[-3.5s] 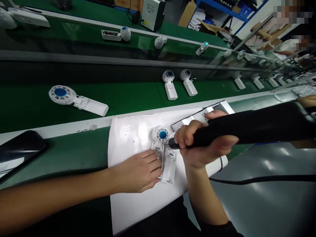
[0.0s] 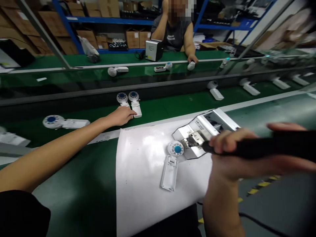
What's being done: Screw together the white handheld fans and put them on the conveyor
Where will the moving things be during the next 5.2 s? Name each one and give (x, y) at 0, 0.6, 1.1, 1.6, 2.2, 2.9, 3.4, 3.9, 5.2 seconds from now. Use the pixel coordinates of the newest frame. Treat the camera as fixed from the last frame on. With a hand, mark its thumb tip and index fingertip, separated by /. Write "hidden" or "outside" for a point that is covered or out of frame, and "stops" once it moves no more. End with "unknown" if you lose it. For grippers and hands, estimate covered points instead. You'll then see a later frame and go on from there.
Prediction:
black electric screwdriver: (264, 145) (222, 139) (189, 123) (171, 124) (211, 144) (163, 128) (159, 124) (197, 128) (169, 127)
white handheld fan: (123, 103) (140, 130) (144, 145) (145, 146) (145, 148) (147, 151) (147, 155) (148, 152) (150, 154)
white handheld fan: (135, 104) (152, 134) (153, 152) (152, 161) stops
left hand: (133, 117)/(137, 114) (153, 161)/(152, 158) (157, 178)/(152, 179) (157, 179)/(153, 179) (158, 180)/(154, 181) (161, 187)/(155, 185) stops
right hand: (300, 156)/(253, 129) (246, 151)/(207, 126) (175, 134)/(171, 125) (158, 134)/(160, 123) (222, 155)/(206, 127) (159, 140)/(158, 125) (142, 136)/(147, 128) (182, 146)/(171, 120) (154, 134)/(155, 129)

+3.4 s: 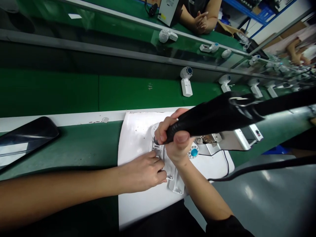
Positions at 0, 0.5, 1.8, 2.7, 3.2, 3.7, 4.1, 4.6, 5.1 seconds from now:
black electric screwdriver: (207, 119) (314, 147) (215, 124) outside (291, 156) (212, 125) (215, 123) outside (239, 131)
white handheld fan: (157, 147) (156, 143) (157, 144) (67, 92) stops
white handheld fan: (186, 81) (186, 81) (186, 81) (145, 74) (160, 143) (159, 148) (160, 147) (161, 144) (160, 144)
left hand: (166, 177)/(157, 176) (165, 177)/(157, 176) (165, 177)/(158, 175) (140, 96)/(139, 94) (157, 175)/(156, 175) (158, 179)/(156, 178) (156, 179)/(154, 178) (157, 178)/(154, 179) (158, 179)/(156, 177)
right hand: (181, 133)/(173, 118) (279, 171)/(224, 116) (193, 131)/(184, 122) outside/(278, 133) (315, 182)/(248, 135) (185, 141)/(171, 124) (210, 146)/(189, 116) (313, 147)/(275, 130) (219, 139)/(200, 124)

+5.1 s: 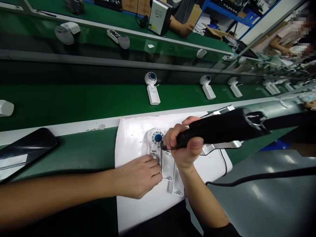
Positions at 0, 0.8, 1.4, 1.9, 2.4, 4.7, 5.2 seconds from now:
black electric screwdriver: (217, 130) (288, 150) (284, 160) (243, 145) (209, 131) (210, 136) (198, 127)
white handheld fan: (155, 147) (136, 125) (67, 99) (67, 99) (67, 99) hidden hidden
white handheld fan: (152, 88) (152, 88) (131, 85) (155, 147) (153, 149) (153, 147) (150, 149)
left hand: (156, 182)/(154, 180) (141, 151)/(141, 152) (132, 103)/(129, 103) (154, 181)/(153, 180) (154, 181)/(153, 180) (159, 185)/(154, 179) (157, 180)/(154, 181)
right hand: (200, 138)/(187, 126) (296, 163)/(260, 116) (297, 172)/(254, 135) (244, 168)/(209, 136) (191, 145)/(177, 125) (224, 153)/(189, 124) (173, 146)/(160, 129)

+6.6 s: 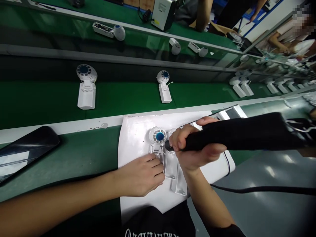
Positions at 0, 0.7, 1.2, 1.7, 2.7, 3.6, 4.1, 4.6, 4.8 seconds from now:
black electric screwdriver: (237, 134) (216, 130) (300, 144) (288, 178) hidden (253, 152) (217, 129) (284, 142) outside
white handheld fan: (157, 147) (160, 148) (94, 91) (96, 96) (96, 96) (96, 96) (96, 96) hidden hidden
white handheld fan: (164, 86) (164, 86) (164, 86) (162, 124) (156, 155) (157, 147) (157, 147) (142, 125) (113, 99)
left hand: (162, 182)/(157, 179) (159, 182)/(155, 179) (131, 106)/(124, 96) (152, 151)/(149, 151) (156, 185)/(152, 187) (157, 184)/(155, 182) (158, 184)/(155, 181) (146, 151)/(146, 151) (135, 115)/(132, 111)
right hand: (224, 144)/(199, 125) (212, 143)/(191, 126) (310, 139)/(273, 128) outside/(267, 153) unknown

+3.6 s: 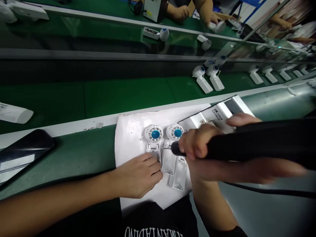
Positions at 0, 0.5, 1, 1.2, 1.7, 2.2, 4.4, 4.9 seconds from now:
black electric screwdriver: (249, 145) (212, 123) (285, 132) outside (279, 136) (244, 131) hidden hidden
white handheld fan: (180, 171) (180, 171) (180, 171) (180, 171) (180, 171) (180, 171) (174, 154) (82, 103)
white handheld fan: (171, 149) (171, 149) (171, 149) (171, 149) (174, 144) (175, 145) outside outside
white handheld fan: (154, 144) (154, 145) (137, 123) (105, 98) outside stops
left hand: (157, 181)/(154, 179) (158, 181)/(155, 178) (144, 149)/(145, 149) (131, 114)/(129, 109) (166, 178)/(164, 174) (163, 172)/(163, 177) (164, 185)/(165, 176) (115, 109)/(107, 104)
right hand: (307, 151)/(233, 123) (194, 138)/(181, 123) unknown

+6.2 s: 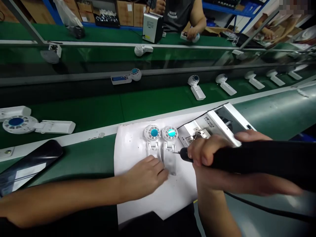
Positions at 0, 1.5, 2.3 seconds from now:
black electric screwdriver: (254, 161) (255, 139) (180, 124)
white handheld fan: (153, 144) (156, 149) (155, 154)
white handheld fan: (169, 149) (172, 157) (172, 157)
left hand: (164, 173)/(163, 173) (165, 182)/(162, 185) (167, 183)/(165, 183)
right hand: (307, 192)/(242, 140) (276, 147)/(236, 126) (155, 139)/(157, 126)

